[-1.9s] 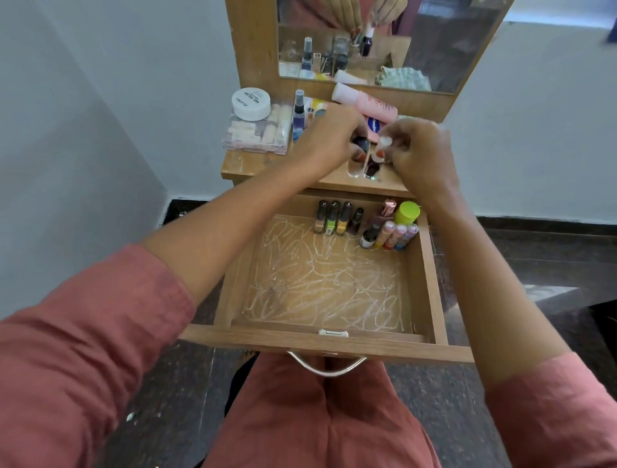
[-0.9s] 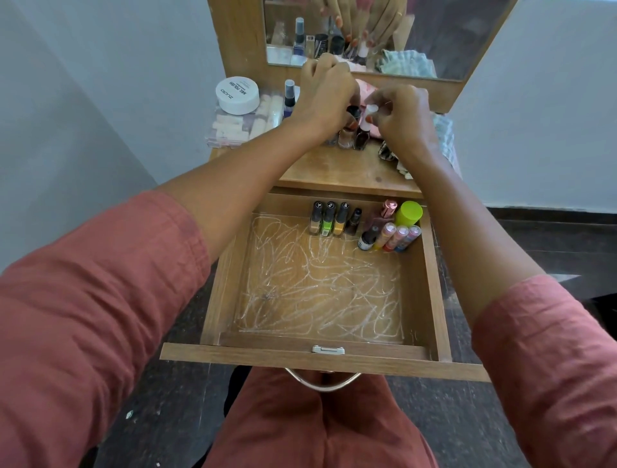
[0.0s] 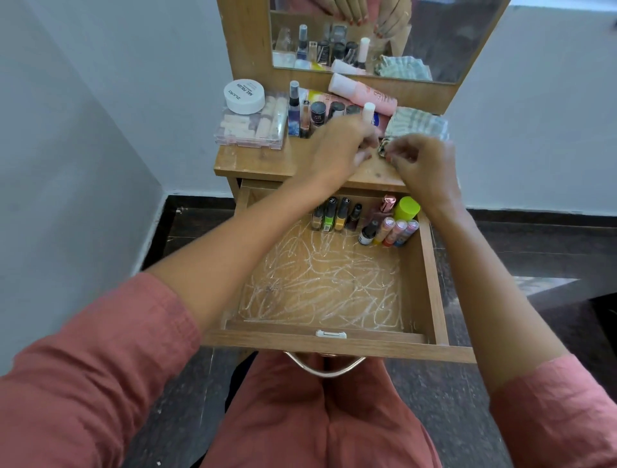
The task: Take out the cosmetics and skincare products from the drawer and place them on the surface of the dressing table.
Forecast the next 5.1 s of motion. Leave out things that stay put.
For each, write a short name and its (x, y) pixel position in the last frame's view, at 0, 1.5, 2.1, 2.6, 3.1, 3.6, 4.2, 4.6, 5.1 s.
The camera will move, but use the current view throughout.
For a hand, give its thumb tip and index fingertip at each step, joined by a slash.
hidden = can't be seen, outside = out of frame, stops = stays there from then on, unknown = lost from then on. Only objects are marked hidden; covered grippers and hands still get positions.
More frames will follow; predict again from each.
black nail polish bottle with white label: (368, 233) (352, 219) (298, 139) (290, 133) (290, 133) (291, 128) stops
lip balm with yellow base: (384, 231) (371, 218) (320, 137) (308, 132) (307, 130) (306, 125) stops
lip balm with red base: (394, 233) (394, 233) (394, 233) (394, 233) (394, 233) (394, 233) (398, 234) (389, 233) (376, 231)
lip balm with blue base: (406, 234) (406, 234) (406, 234) (406, 234) (406, 234) (406, 234) (406, 235) (398, 233) (388, 230)
left hand: (370, 148)/(375, 138) (356, 203)/(357, 193) (301, 113)/(305, 106) (291, 110)/(294, 104) (291, 111)/(291, 98) (341, 166)/(345, 152) (395, 230)/(394, 221) (405, 223)/(400, 220) (382, 212)/(385, 209)
right hand: (395, 154)/(386, 148) (384, 206)/(375, 202) (340, 112)/(332, 121) (317, 110)/(307, 106) (312, 109)/(306, 91) (366, 157)/(361, 151) (416, 230)/(412, 223) (415, 234)/(414, 230) (393, 220)/(391, 208)

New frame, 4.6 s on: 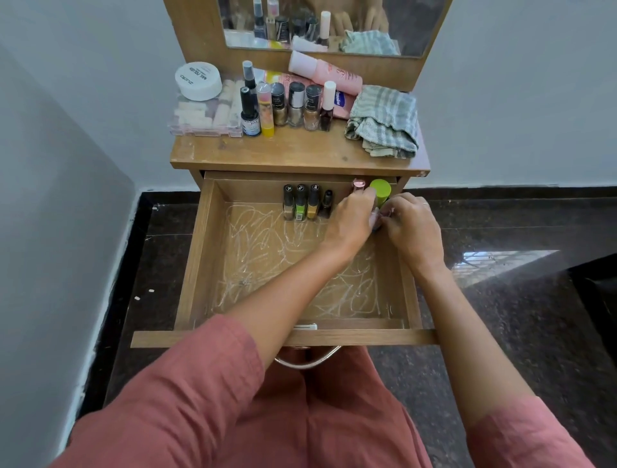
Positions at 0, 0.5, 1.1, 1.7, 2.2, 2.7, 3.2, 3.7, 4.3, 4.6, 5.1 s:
lip balm with red base: (360, 218) (345, 217) (280, 128) (278, 116) (278, 116) (278, 110) stops
lip balm with blue base: (369, 218) (356, 216) (294, 121) (288, 113) (285, 112) (281, 108) stops
beige nail polish with black cap: (288, 203) (288, 203) (288, 203) (288, 203) (288, 203) (288, 203) (285, 201) (282, 205) (258, 172) (267, 126) (300, 118)
green nail polish with black cap: (300, 203) (300, 203) (300, 203) (300, 203) (300, 203) (300, 203) (295, 203) (294, 207) (277, 172) (289, 127) (317, 119)
left hand: (375, 207)/(371, 204) (349, 198)/(353, 194) (282, 98)/(288, 100) (282, 82)/(289, 72) (280, 81)/(287, 66) (279, 152)/(289, 141) (284, 200)/(286, 177) (284, 195)/(290, 188) (262, 149)/(268, 128) (277, 100)/(281, 88) (311, 87)/(318, 69)
right hand: (387, 218)/(386, 214) (361, 204)/(358, 192) (310, 97)/(308, 100) (301, 90)/(297, 91) (302, 95)/(294, 86) (304, 148)/(300, 145) (302, 199)/(296, 181) (302, 200)/(296, 188) (290, 151)/(279, 136) (304, 103)/(289, 83) (336, 96)/(324, 80)

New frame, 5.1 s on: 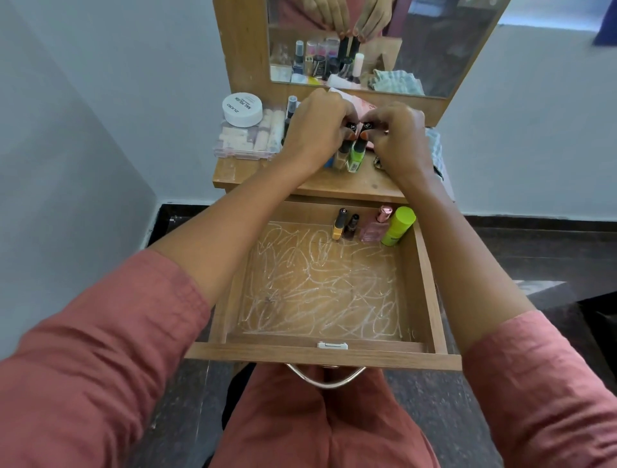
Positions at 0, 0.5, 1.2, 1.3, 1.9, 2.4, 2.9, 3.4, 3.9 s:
yellow nail polish with black cap: (339, 225) (339, 225) (340, 224) (340, 224) (340, 223) (319, 207) (275, 151) (270, 154) (271, 148)
dark red nail polish with black cap: (351, 227) (351, 227) (351, 227) (351, 227) (349, 231) (335, 211) (293, 155) (288, 161) (288, 160)
left hand: (352, 122)/(357, 107) (350, 121)/(355, 104) (346, 220)/(350, 214) (339, 223)/(346, 209) (340, 222)/(344, 214) (322, 191)/(329, 181) (275, 130)/(280, 119) (270, 131)/(272, 119) (274, 136)/(278, 120)
right hand: (373, 131)/(362, 116) (369, 132)/(361, 117) (362, 220)/(356, 216) (359, 224)/(353, 216) (355, 225)/(351, 223) (340, 195)/(332, 185) (295, 140)/(291, 127) (289, 147)/(282, 133) (308, 154)/(308, 149)

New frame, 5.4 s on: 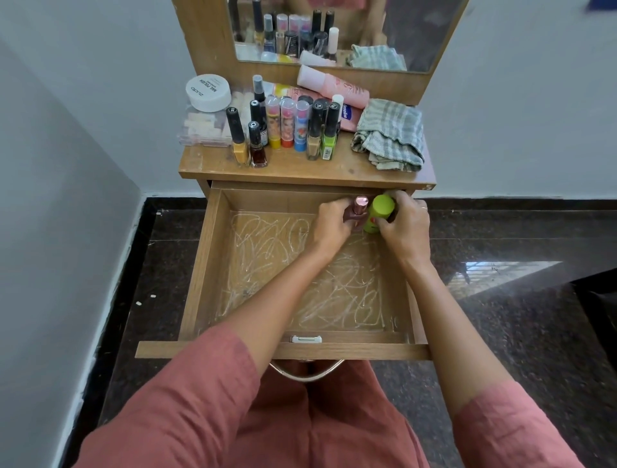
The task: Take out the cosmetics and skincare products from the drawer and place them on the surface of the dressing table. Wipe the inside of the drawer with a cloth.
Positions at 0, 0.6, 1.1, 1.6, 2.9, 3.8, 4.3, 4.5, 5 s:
pink perfume bottle: (357, 213) (319, 197) (287, 145) (289, 140) stops
lime green bottle: (379, 213) (359, 201) (321, 145) (318, 145) stops
green and white checked cloth: (390, 134) (390, 134) (390, 134) (390, 134) (390, 134) (397, 136) (402, 162) (399, 196) (320, 285)
left hand: (355, 220)/(359, 212) (326, 201)/(328, 180) (279, 148)/(294, 132) (280, 143)/(294, 125) (336, 140)/(348, 129) (379, 143)/(367, 130) (384, 165)/(375, 149) (373, 201)/(368, 181) (307, 263)/(305, 280)
right hand: (377, 220)/(387, 198) (357, 207)/(367, 170) (319, 147)/(331, 108) (311, 146)/(329, 106) (402, 148)/(407, 142) (409, 147)/(414, 157) (409, 157)/(416, 157) (397, 177)/(395, 181) (323, 277)/(316, 266)

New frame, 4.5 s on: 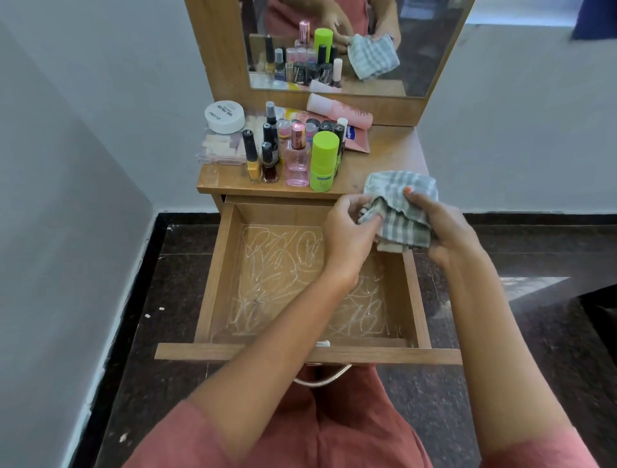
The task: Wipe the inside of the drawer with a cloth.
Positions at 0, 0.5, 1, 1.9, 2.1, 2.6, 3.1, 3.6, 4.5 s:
green and white checked cloth: (400, 208) (323, 296) (315, 290) (294, 245) (280, 245) (256, 241) (255, 254) (251, 289) (308, 252)
left hand: (376, 213)/(371, 195) (315, 272)/(313, 288) (268, 250)/(274, 247) (218, 232)/(226, 236) (218, 234)/(226, 236) (220, 235)/(224, 235) (220, 238)/(224, 235) (218, 238)/(222, 234) (216, 242)/(222, 237)
right hand: (398, 191)/(397, 195) (330, 285)/(323, 274) (340, 278)/(342, 258) (279, 264)/(295, 231) (267, 262)/(281, 231) (242, 258)/(246, 228) (244, 277)/(242, 247) (254, 315)/(238, 286) (303, 254)/(300, 230)

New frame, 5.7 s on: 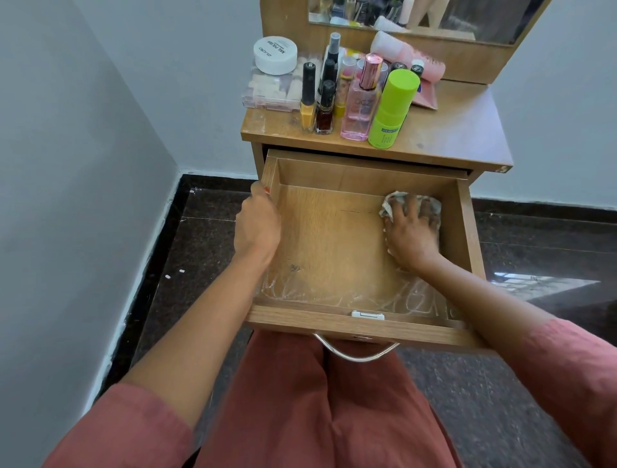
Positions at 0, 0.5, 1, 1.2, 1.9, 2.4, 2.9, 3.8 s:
green and white checked cloth: (412, 220) (413, 260) (414, 253) (413, 230) (316, 211) (307, 213) (293, 270) (317, 273)
right hand: (387, 220)/(393, 199) (388, 253)/(395, 229) (408, 255)/(407, 220) (399, 226)/(398, 202) (299, 219)/(296, 189) (288, 233)/(277, 201) (295, 290)/(262, 287) (328, 292)/(295, 301)

